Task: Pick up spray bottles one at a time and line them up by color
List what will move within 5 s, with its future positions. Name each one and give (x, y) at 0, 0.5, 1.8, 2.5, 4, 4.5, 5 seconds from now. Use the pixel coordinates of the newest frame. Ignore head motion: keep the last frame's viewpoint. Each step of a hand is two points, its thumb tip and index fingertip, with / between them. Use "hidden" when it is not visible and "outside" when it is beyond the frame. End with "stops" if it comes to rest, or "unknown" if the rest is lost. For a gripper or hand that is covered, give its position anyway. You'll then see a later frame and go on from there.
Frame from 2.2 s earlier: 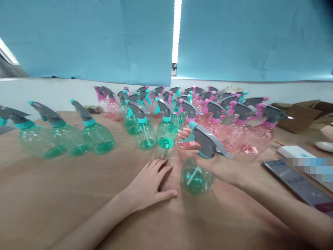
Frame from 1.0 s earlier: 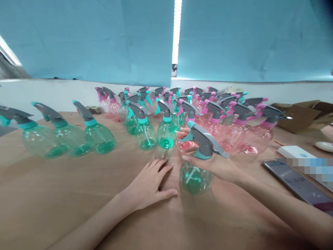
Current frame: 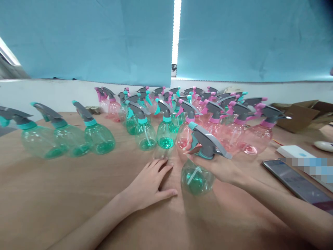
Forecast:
green spray bottle with gray trigger head: (198, 169) (193, 171) (115, 141) (120, 136) (124, 132) stops
green spray bottle with gray trigger head: (145, 131) (145, 131) (142, 134) (141, 138) (205, 173) (207, 169) (209, 164)
left hand: (177, 194)/(173, 167) (181, 193)/(177, 160) (120, 145)/(110, 134) (123, 139)/(112, 126) (211, 205)/(197, 160) (187, 193)/(184, 165) (185, 189)/(183, 165)
right hand: (190, 155)/(189, 149) (179, 154)/(174, 145) (131, 119)/(141, 112) (134, 117)/(141, 123) (205, 157)/(196, 144) unknown

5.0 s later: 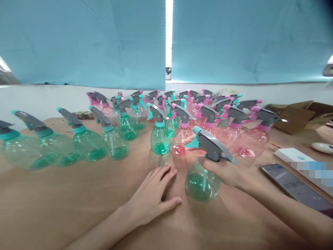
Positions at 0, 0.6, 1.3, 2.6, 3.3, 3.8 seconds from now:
right hand: (201, 157)/(195, 154) (198, 157)/(189, 149) (198, 157)/(192, 148) (201, 157)/(205, 157) (196, 155)/(190, 145) (196, 155)/(190, 147)

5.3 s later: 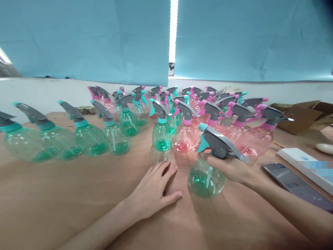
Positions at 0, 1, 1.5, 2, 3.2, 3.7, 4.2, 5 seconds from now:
right hand: (205, 155)/(208, 154) (194, 153)/(192, 157) (197, 155)/(195, 156) (199, 156)/(196, 156) (202, 155)/(192, 149) (198, 154)/(200, 158) (201, 154)/(202, 158) (199, 155)/(196, 157)

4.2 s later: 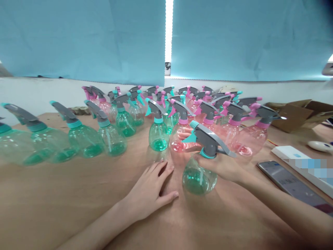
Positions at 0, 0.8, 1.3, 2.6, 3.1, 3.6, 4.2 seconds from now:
green spray bottle with gray trigger head: (201, 169) (201, 169) (201, 169) (200, 170) (200, 168) (154, 161) (135, 140)
left hand: (177, 194)/(174, 168) (177, 195)/(175, 169) (177, 195)/(174, 169) (177, 193)/(174, 168) (177, 194)/(174, 169) (142, 200)/(143, 178) (129, 200)/(132, 181)
right hand: (196, 154)/(198, 158) (194, 155)/(192, 157) (196, 157)/(193, 159) (186, 155)/(185, 138) (205, 177)/(208, 155) (148, 169)/(159, 149) (125, 144)/(139, 131)

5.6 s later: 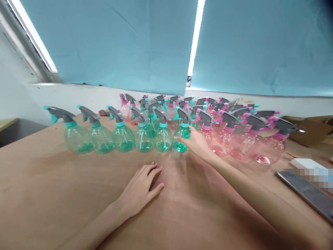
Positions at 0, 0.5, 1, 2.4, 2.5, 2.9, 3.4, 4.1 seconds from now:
green spray bottle with gray trigger head: (182, 135) (190, 152) (222, 180) (242, 164) (242, 164) (237, 164) stops
left hand: (162, 184)/(162, 171) (177, 182)/(173, 164) (222, 206)/(210, 164) (210, 194)/(205, 166) (210, 193)/(205, 166) (211, 192)/(205, 168) stops
right hand: (178, 137)/(189, 125) (186, 156)/(193, 141) (224, 192)/(217, 160) (235, 156)/(245, 163) (235, 157)/(242, 164) (229, 155)/(214, 145) (225, 155)/(215, 146) (226, 157)/(224, 157)

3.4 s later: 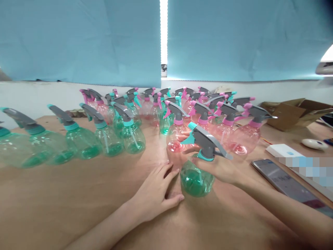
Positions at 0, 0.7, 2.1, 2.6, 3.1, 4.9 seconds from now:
right hand: (191, 158)/(181, 147) (193, 160)/(191, 159) (197, 159)/(188, 156) (193, 159)/(188, 157) (193, 157)/(188, 157) unknown

